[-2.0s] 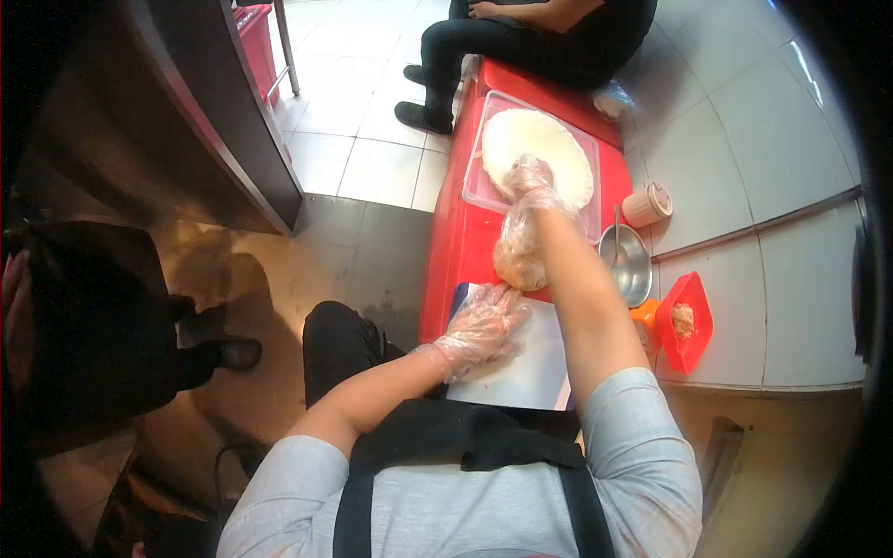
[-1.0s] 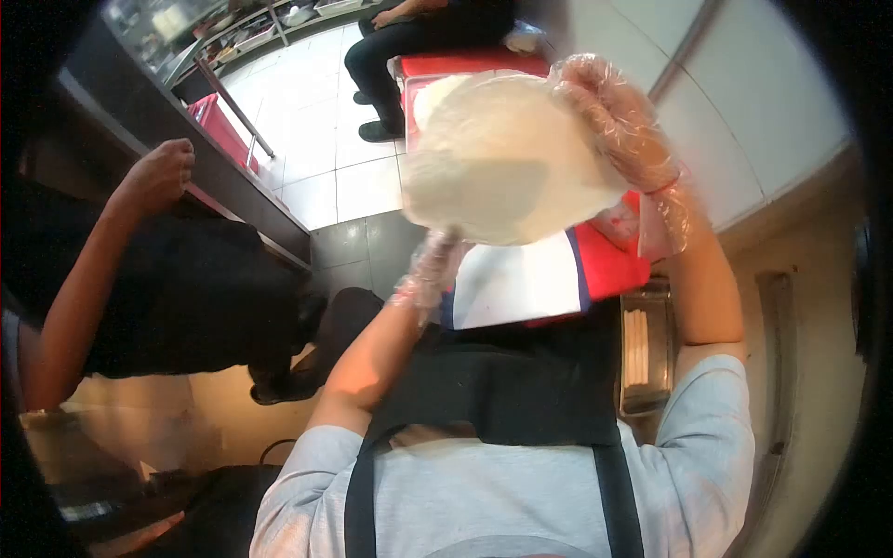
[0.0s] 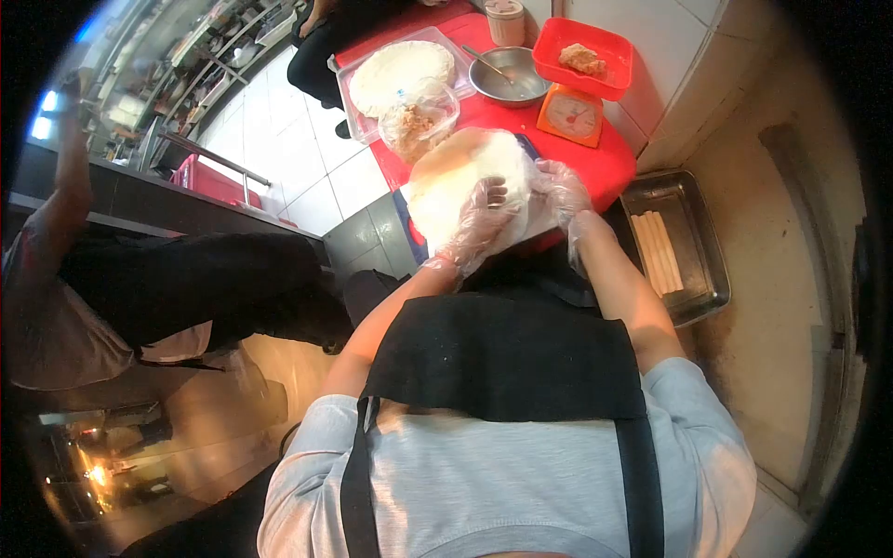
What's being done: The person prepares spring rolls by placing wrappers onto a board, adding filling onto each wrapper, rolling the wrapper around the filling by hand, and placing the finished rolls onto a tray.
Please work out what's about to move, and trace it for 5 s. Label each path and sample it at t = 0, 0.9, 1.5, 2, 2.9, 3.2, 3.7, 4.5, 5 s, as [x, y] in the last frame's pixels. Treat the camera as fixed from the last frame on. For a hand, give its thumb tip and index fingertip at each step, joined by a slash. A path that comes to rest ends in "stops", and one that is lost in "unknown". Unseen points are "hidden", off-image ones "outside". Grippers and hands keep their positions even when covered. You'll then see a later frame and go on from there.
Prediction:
thin round spring roll wrapper: [467, 184] [480, 180] [474, 185] [469, 183] [479, 184] [473, 183] [476, 184] [487, 199] [491, 212]
thin round spring roll wrapper: [467, 184] [477, 177] [475, 185] [470, 182] [474, 181] [471, 180] [474, 180] [480, 194] [477, 203]
left hand: [519, 210]/[503, 183] [449, 226]/[466, 217] [520, 219]/[512, 200] [514, 204]/[512, 197] [481, 197]/[480, 195] [503, 206]/[502, 198] [504, 195]/[503, 191] [490, 213]/[492, 202] [478, 194]/[494, 187]
right hand: [529, 174]/[533, 162] [544, 147]/[501, 146] [534, 197]/[532, 190] [511, 198]/[512, 183] [525, 195]/[533, 180] [509, 196]/[512, 187] [516, 193]/[514, 196] [528, 196]/[525, 191] [536, 200]/[538, 193]

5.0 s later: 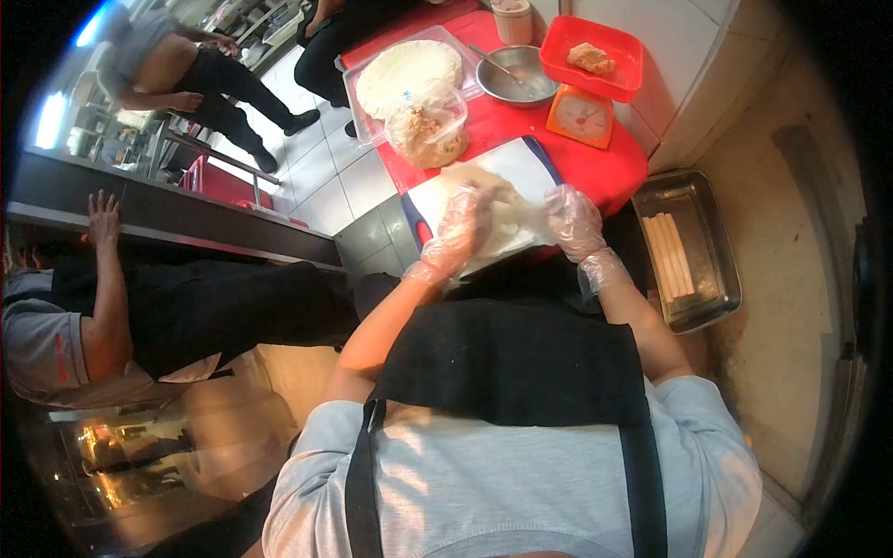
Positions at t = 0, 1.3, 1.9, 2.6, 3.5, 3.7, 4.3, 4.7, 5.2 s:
thin round spring roll wrapper: [500, 218] [516, 227] [521, 218] [497, 193] [481, 200] [476, 166] [472, 178] [494, 206] [492, 208]
thin round spring roll wrapper: [486, 209] [471, 220] [443, 190] [312, 137] [407, 76] stops
left hand: [486, 200]/[502, 192] [457, 223]/[454, 213] [414, 191]/[416, 186] [276, 104]/[291, 98] [448, 162]/[449, 77] [427, 148]/[429, 139] [385, 158]/[388, 156] [435, 200]/[423, 183] [436, 233]/[435, 211]
right hand: [545, 206]/[547, 198] [504, 201]/[504, 167] [493, 156]/[488, 149] [521, 174]/[526, 174] [472, 173]/[468, 170] [499, 130]/[494, 116] [532, 114]/[526, 93] [537, 166]/[531, 150] [549, 187]/[544, 174]

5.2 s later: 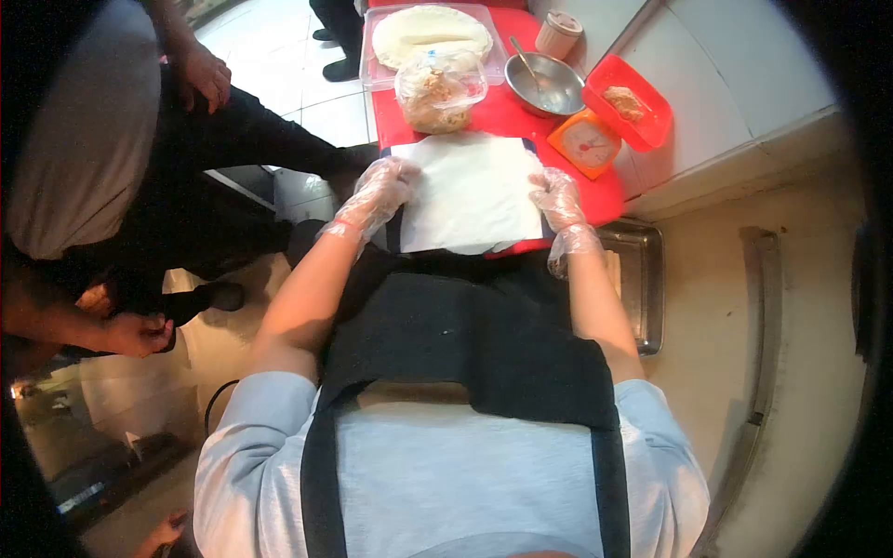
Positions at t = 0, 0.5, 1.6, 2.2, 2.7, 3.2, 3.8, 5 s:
portion of meat filling: [624, 102] [623, 101] [489, 175] [469, 208] stops
portion of meat filling: hidden hidden hidden hidden hidden [415, 92] [413, 100] [557, 28]
clear plastic bag of filling: [440, 91] [440, 91] [440, 91] [428, 95] [423, 92] [418, 96] [416, 97] [435, 95]
left hand: [407, 198]/[413, 176] [417, 192]/[414, 171] [406, 179]/[405, 171] [418, 86]/[410, 93] [414, 89]/[412, 79] [403, 80]/[403, 75] [393, 84]/[403, 64] [413, 133]/[388, 109]
right hand: [532, 193]/[532, 180] [617, 97]/[619, 73] [479, 189]/[472, 139] [444, 101]/[444, 86] [425, 100]/[424, 81] [407, 109]/[415, 82] [412, 114]/[413, 90] [558, 25]/[555, 18]

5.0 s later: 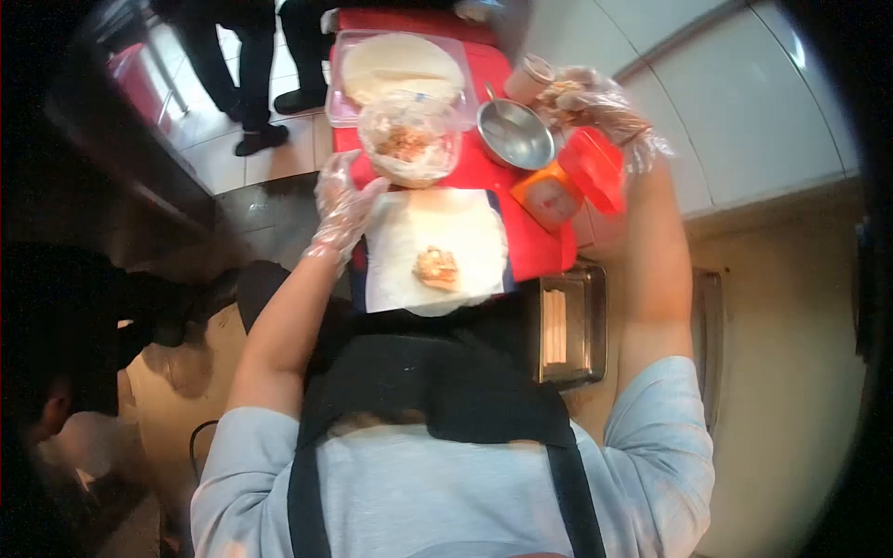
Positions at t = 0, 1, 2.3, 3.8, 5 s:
portion of meat filling: [558, 98] [600, 164] stops
left hand: [383, 183]/[358, 154] [395, 227]/[373, 191] [390, 224]/[372, 189] [437, 286]/[432, 238] [435, 282]/[440, 273]
right hand: [560, 96]/[555, 84] [641, 143]/[637, 134] [626, 161]/[632, 174] [449, 271]/[449, 254] [457, 273]/[455, 264]

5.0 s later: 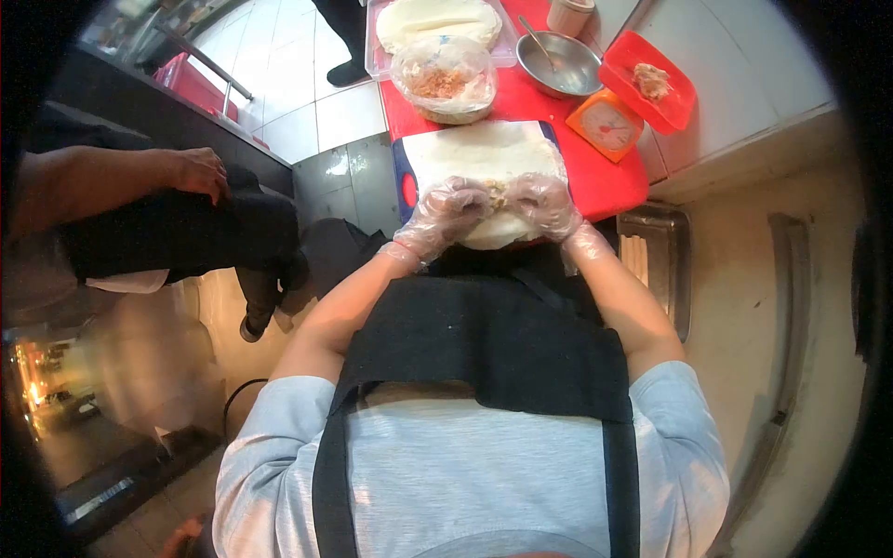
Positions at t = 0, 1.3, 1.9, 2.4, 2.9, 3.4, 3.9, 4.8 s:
portion of meat filling: [494, 195] [479, 202] [466, 196] [454, 202] [460, 200] [480, 199] [484, 199] [508, 197]
left hand: [484, 213]/[486, 202] [465, 211]/[464, 201] [465, 208]/[458, 193] [449, 206]/[447, 206] [456, 208]/[444, 190] [459, 211]/[453, 182] [465, 211]/[457, 179] [512, 206]/[507, 179]
right hand: [510, 204]/[508, 195] [492, 206]/[488, 191] [473, 206]/[476, 190] [459, 205]/[461, 195] [473, 209]/[475, 193] [499, 212]/[500, 190] [513, 207]/[513, 186] [543, 197]/[541, 182]

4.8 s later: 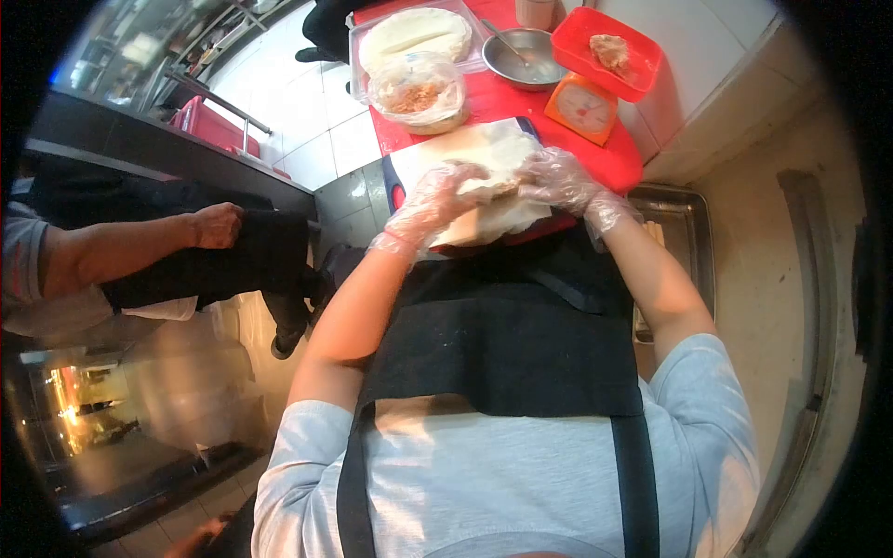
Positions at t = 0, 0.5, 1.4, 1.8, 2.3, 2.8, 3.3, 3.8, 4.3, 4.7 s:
portion of meat filling: [486, 193] [485, 194] [498, 191] [496, 190] [481, 198] [471, 201] [473, 197] [471, 200] [475, 197] [466, 196]
left hand: [487, 200]/[481, 176] [521, 165]/[532, 170] [510, 190]/[512, 181] [477, 185]/[481, 182] [473, 206]/[469, 200] [455, 206]/[450, 200] [470, 208]/[467, 195] [438, 213]/[435, 188] [427, 213]/[422, 189] [459, 211]/[456, 185]
right hand: [523, 189]/[520, 174] [540, 188]/[528, 173] [539, 185]/[536, 175] [518, 185]/[517, 182] [492, 195]/[487, 183] [486, 195]/[482, 187] [482, 203]/[482, 190] [504, 199]/[499, 183] [527, 193]/[521, 171] [471, 212]/[468, 191]

